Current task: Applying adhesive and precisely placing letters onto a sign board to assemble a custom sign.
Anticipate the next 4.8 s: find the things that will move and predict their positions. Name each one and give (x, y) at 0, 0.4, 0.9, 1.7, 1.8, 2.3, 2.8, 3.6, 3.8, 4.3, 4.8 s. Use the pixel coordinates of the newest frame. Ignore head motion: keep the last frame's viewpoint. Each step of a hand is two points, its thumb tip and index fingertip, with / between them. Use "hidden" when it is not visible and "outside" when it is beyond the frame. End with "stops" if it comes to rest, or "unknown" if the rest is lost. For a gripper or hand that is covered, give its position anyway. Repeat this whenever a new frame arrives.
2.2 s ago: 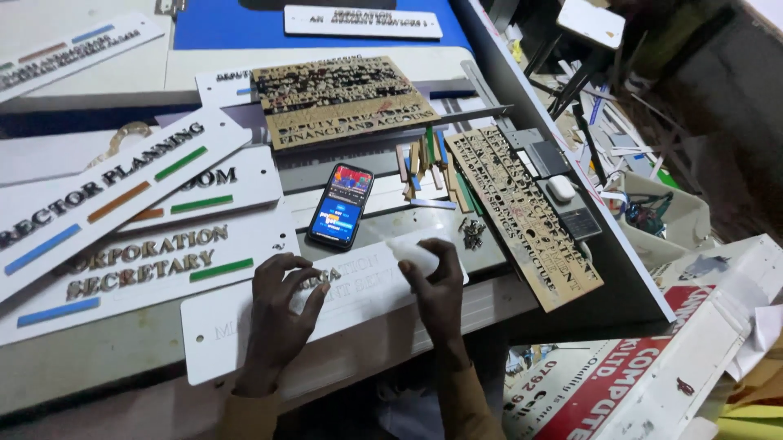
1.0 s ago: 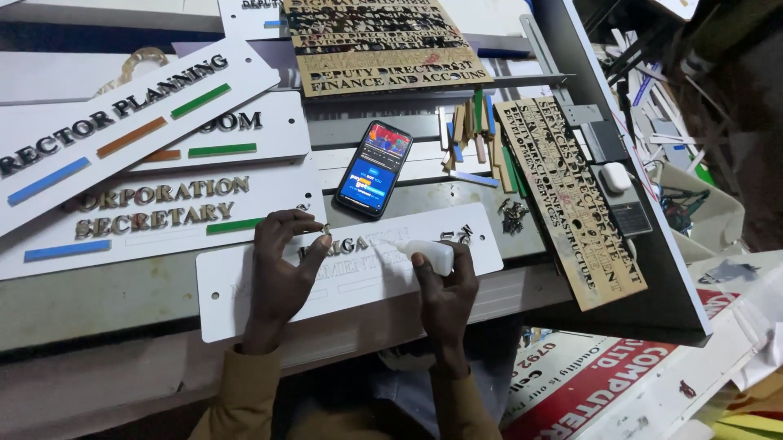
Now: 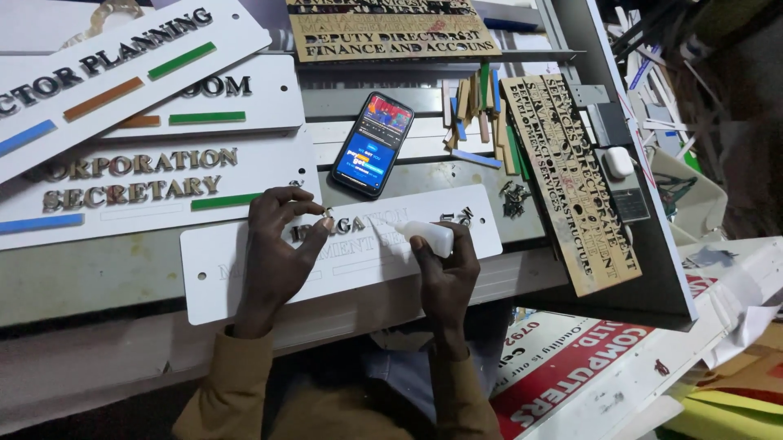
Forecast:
white plastic glue bottle: (429, 238) (430, 239) (433, 244) (425, 238) (426, 238) (436, 240) (440, 240) (482, 167) stops
small dark letter T: (328, 213) (329, 212) (330, 213) (330, 211) (329, 211) (329, 211) (329, 211) (378, 232) (376, 232) (378, 230) (387, 231)
left hand: (327, 222)/(322, 217) (328, 223)/(322, 218) (329, 224)/(323, 218) (328, 221)/(323, 216) (328, 220)/(323, 217) (328, 221)/(322, 216) (328, 220)/(324, 215) (379, 240)/(373, 230) (375, 239)/(371, 229) (376, 239)/(373, 229) (386, 239)/(384, 229)
right hand: (415, 236)/(432, 227) (416, 235)/(433, 227) (418, 241)/(434, 234) (410, 238)/(428, 228) (408, 238)/(427, 228) (422, 236)/(439, 230) (426, 239)/(445, 229) (474, 175)/(489, 151) (475, 175)/(492, 150) (510, 187)/(537, 176) (399, 232)/(391, 226)

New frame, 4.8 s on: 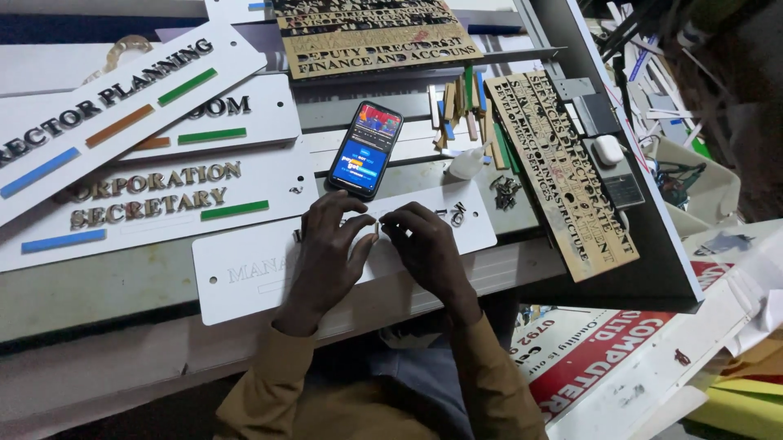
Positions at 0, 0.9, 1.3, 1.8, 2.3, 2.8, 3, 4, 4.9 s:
small dark letter T: (377, 227) (363, 218) (360, 218) (362, 216) (363, 217) (364, 218) (364, 217) (344, 222) (344, 222)
left hand: (376, 235)/(373, 225) (349, 224)/(356, 218) (345, 223)/(356, 218) (348, 223)/(358, 217) (353, 222)/(358, 213) (365, 229)/(358, 211) (365, 230)/(357, 210) (363, 232)/(340, 204) (406, 228)/(413, 219)
right hand: (389, 227)/(380, 222) (373, 216)/(368, 211) (372, 218)/(364, 210) (374, 220)/(363, 209) (375, 220)/(366, 210) (375, 218)/(365, 209) (376, 217)/(364, 204) (380, 262)/(375, 250) (451, 228)/(448, 222)

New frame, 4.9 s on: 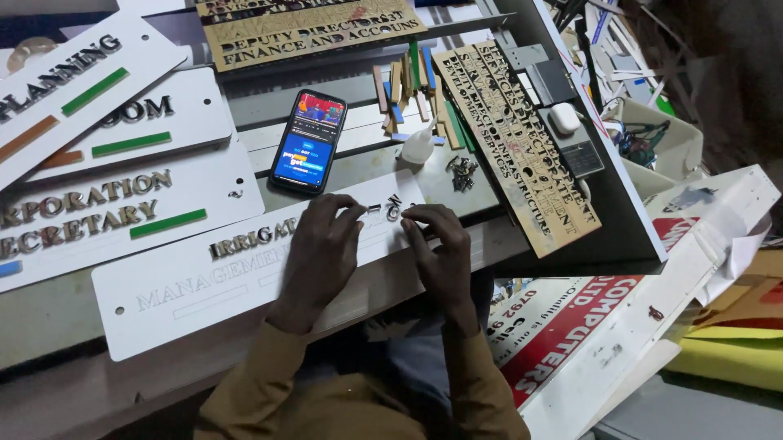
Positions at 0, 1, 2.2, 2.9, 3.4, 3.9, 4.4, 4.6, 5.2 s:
white plastic glue bottle: (417, 148) (417, 183) (374, 217) (366, 218) (360, 216) (360, 220) (369, 221) (388, 214) (386, 154)
small dark letter I: (373, 209) (295, 244) (258, 232) (270, 226) (269, 227) (265, 232) (267, 231) (273, 229) (300, 233)
left hand: (360, 223)/(366, 212) (311, 247)/(300, 238) (271, 236)/(267, 224) (284, 232)/(278, 223) (281, 234)/(279, 223) (277, 239)/(275, 227) (280, 240)/(278, 226) (283, 238)/(283, 225) (305, 240)/(309, 227)
right hand: (405, 219)/(401, 213) (409, 184)/(419, 157) (356, 219)/(372, 200) (348, 220)/(363, 204) (340, 221)/(357, 202) (342, 224)/(356, 207) (354, 225)/(368, 208) (374, 214)/(390, 196) (383, 162)/(390, 134)

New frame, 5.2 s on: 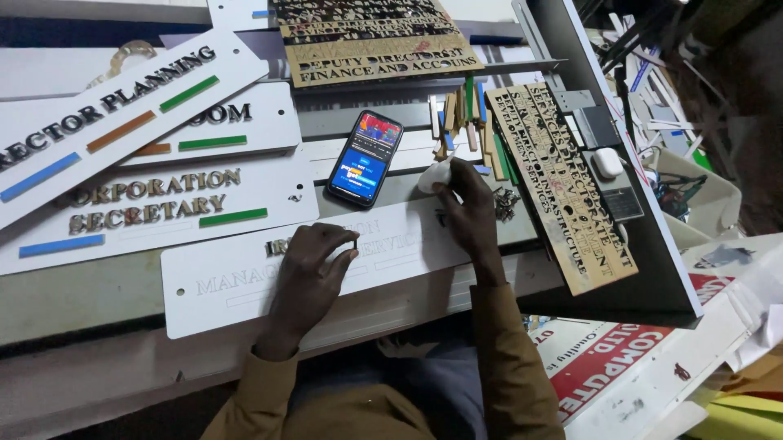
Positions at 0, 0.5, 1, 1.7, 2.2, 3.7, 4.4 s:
small dark letter I: (356, 242) (356, 244) (361, 252) (369, 251) (368, 250) (347, 229) (345, 229)
left hand: (354, 249)/(359, 237) (358, 250)/(360, 236) (362, 259)/(365, 245) (365, 261)/(369, 236) (363, 260)/(369, 237) (335, 240)/(335, 220) (336, 242)/(335, 220)
right hand: (431, 185)/(440, 160) (422, 217)/(425, 204) (365, 262)/(362, 247) (371, 258)/(370, 245) (371, 259)/(369, 245) (357, 235)/(347, 222) (349, 234)/(346, 221)

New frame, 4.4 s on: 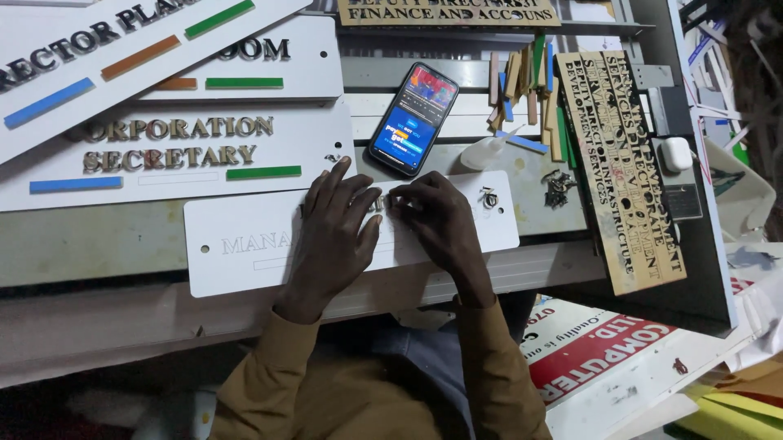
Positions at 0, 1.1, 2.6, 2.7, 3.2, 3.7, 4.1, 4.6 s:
small dark letter O: (489, 200) (489, 200) (489, 200) (489, 200) (489, 200) (498, 208) (465, 230) (439, 239)
left hand: (377, 217)/(379, 192) (379, 218)/(385, 199) (378, 219)/(386, 191) (381, 217)/(390, 190) (483, 215)/(482, 198) (487, 221)/(498, 196) (460, 247)/(471, 228) (438, 250)/(444, 235)
right hand: (392, 209)/(390, 194) (395, 210)/(388, 194) (431, 203)/(426, 189) (460, 203)/(455, 192) (529, 211)/(531, 200) (494, 213)/(505, 206) (459, 237)/(471, 227) (434, 247)/(436, 234)

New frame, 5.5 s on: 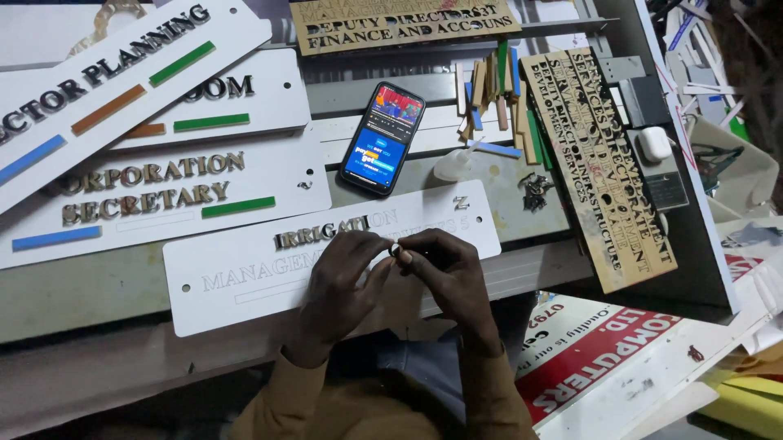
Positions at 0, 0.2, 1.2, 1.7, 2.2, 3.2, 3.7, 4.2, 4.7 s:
white plastic glue bottle: (453, 165) (453, 165) (473, 192) (464, 203) (449, 209) (443, 209) (443, 208) (446, 209) (457, 209)
small dark letter O: (395, 249) (392, 252) (347, 230) (333, 220) (309, 218) stops
left hand: (394, 257)/(396, 243) (395, 260)/(392, 245) (350, 238)/(342, 226) (337, 230)/(327, 222) (314, 226)/(302, 220) stops
right hand: (402, 255)/(398, 242) (400, 257)/(394, 245) (459, 198)/(483, 180) (460, 201)/(462, 196) (432, 209)/(444, 203) (423, 213)/(437, 202) (424, 214)/(438, 204) (427, 213)/(439, 205) (438, 211)/(451, 202)

